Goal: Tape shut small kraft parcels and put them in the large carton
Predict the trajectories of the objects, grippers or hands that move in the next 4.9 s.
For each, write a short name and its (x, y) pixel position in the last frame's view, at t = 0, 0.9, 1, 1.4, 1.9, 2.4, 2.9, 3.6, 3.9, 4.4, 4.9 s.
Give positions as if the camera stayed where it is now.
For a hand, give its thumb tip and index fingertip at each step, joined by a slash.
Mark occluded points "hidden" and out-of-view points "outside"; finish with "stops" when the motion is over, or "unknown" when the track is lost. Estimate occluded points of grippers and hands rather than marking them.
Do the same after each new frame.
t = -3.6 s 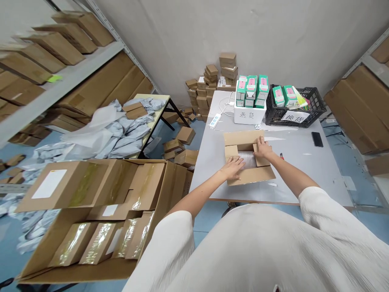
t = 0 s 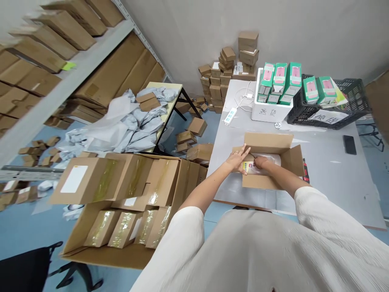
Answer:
open kraft box: (269, 161) (274, 166) (276, 168) (278, 167) (276, 165) (279, 150) (280, 145) (286, 146) stops
yellow and pink booklet: hidden (262, 159) (268, 158) (295, 151) (302, 158) (304, 147) (317, 153) (294, 171) (299, 174) (293, 175) (296, 172)
white foam wrapping sheet: hidden (277, 169) (280, 171) (292, 168) (294, 146) stops
left hand: (199, 176)/(202, 149) (198, 174)/(201, 148) (197, 173)/(201, 148) (209, 168)/(207, 158) (206, 178)/(208, 178) (208, 162)/(211, 164) (214, 156)/(215, 150) (221, 162)/(218, 160) (231, 163)/(229, 161) (224, 156)/(222, 162) (230, 161)/(226, 157)

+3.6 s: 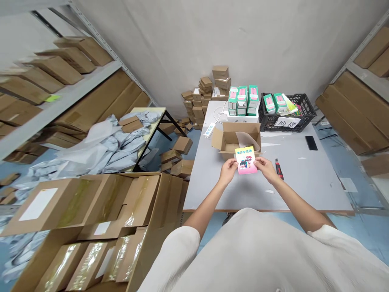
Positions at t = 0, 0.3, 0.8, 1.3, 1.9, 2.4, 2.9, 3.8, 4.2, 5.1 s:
yellow and pink booklet: (246, 160) (249, 160) (246, 163) (247, 160) (244, 160) (240, 162) (237, 166) (287, 138) (297, 119) (280, 106)
left hand: (191, 162)/(190, 162) (198, 161)/(198, 161) (190, 156)/(192, 162) (195, 159)/(195, 157) (188, 151)/(189, 156) (190, 157)/(187, 157) (187, 159)/(186, 157) (228, 151)/(224, 142) (243, 140)/(239, 133) (239, 132)/(239, 129)
right hand: (206, 161)/(204, 163) (204, 163)/(202, 164) (204, 161)/(203, 158) (200, 163)/(199, 164) (203, 158)/(206, 156) (201, 159)/(203, 155) (200, 163)/(201, 162) (242, 146)/(241, 147) (253, 130)/(252, 131) (244, 116)/(242, 117)

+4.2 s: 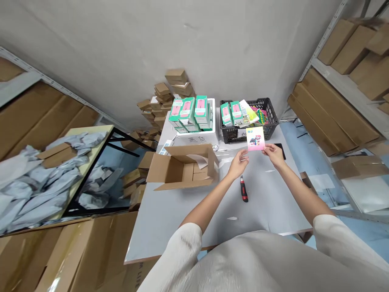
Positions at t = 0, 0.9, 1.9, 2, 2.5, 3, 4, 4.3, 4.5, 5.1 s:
open kraft box: (184, 168) (184, 168) (184, 168) (184, 168) (179, 174) (183, 173) (54, 195) outside outside (40, 223)
yellow and pink booklet: (255, 139) (245, 114) (250, 112) stops
left hand: (202, 161)/(200, 152) (202, 149)/(203, 144) (166, 167)/(168, 159) (163, 167)/(165, 160) (122, 175)/(111, 164) (135, 183)/(136, 178) (53, 211)/(53, 198) (24, 206)/(10, 195) (30, 207)/(29, 194) (68, 213)/(73, 201)
right hand: (214, 148)/(216, 147) (212, 125)/(210, 125) (180, 162)/(179, 161) (178, 163)/(177, 162) (169, 166)/(172, 164) (170, 167)/(170, 168) (92, 184)/(100, 182) (63, 170)/(75, 164) (75, 176)/(84, 173) (101, 191)/(103, 191)

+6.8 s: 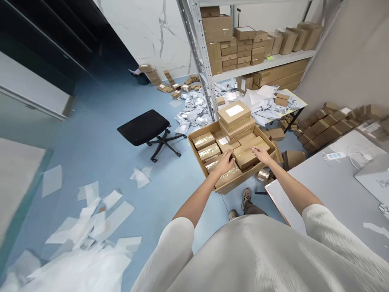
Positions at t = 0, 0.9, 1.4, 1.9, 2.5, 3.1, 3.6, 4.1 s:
kraft parcel with large white label: (235, 114) (218, 111) (227, 122) (260, 146) (317, 207) (329, 232) (328, 227) (333, 204)
left hand: (186, 159)/(188, 152) (183, 136)/(178, 125) (185, 142)/(180, 131) (200, 154)/(199, 140) (241, 180)/(244, 166) (256, 192)/(259, 180) (254, 187)/(255, 176) (227, 169)/(226, 159)
right hand: (203, 150)/(202, 151) (195, 121)/(197, 114) (199, 131)/(202, 123) (221, 147)/(227, 139) (267, 184)/(276, 178) (280, 202)/(286, 197) (275, 196)/(280, 191) (240, 170)/(240, 164)

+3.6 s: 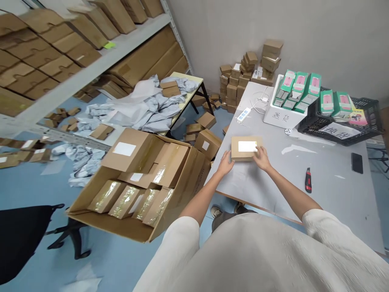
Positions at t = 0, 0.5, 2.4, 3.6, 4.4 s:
kraft parcel with large white label: (247, 148) (246, 157) stops
wide kraft parcel with small white label: (129, 151) (129, 151) (123, 129) (212, 119) (253, 134)
left hand: (187, 162)/(184, 151) (153, 169)/(147, 158) (96, 181)/(87, 175) (150, 147)/(142, 133) (187, 151)/(182, 137)
right hand: (204, 157)/(207, 149) (164, 160)/(163, 153) (103, 150)/(108, 141) unknown

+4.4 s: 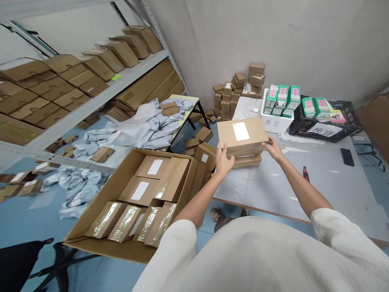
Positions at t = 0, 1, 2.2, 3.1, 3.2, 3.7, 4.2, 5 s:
wide kraft parcel with small white label: (243, 135) (241, 134) (246, 114) stops
long taped kraft parcel: (173, 179) (173, 179) (151, 146) (158, 148) (158, 148) (158, 149) (151, 147) (145, 153)
left hand: (185, 157)/(180, 144) (170, 165)/(164, 153) (105, 221)/(100, 214) (133, 204)/(125, 197) (133, 205)/(124, 197) (135, 203)/(126, 197) (125, 200)/(111, 195) (93, 211)/(64, 204)
right hand: (214, 145)/(216, 138) (189, 148)/(188, 139) (119, 196)/(116, 193) (135, 171)/(135, 166) (136, 171)/(136, 165) (132, 173)/(137, 166) (128, 168)/(134, 165) (119, 168)/(126, 167)

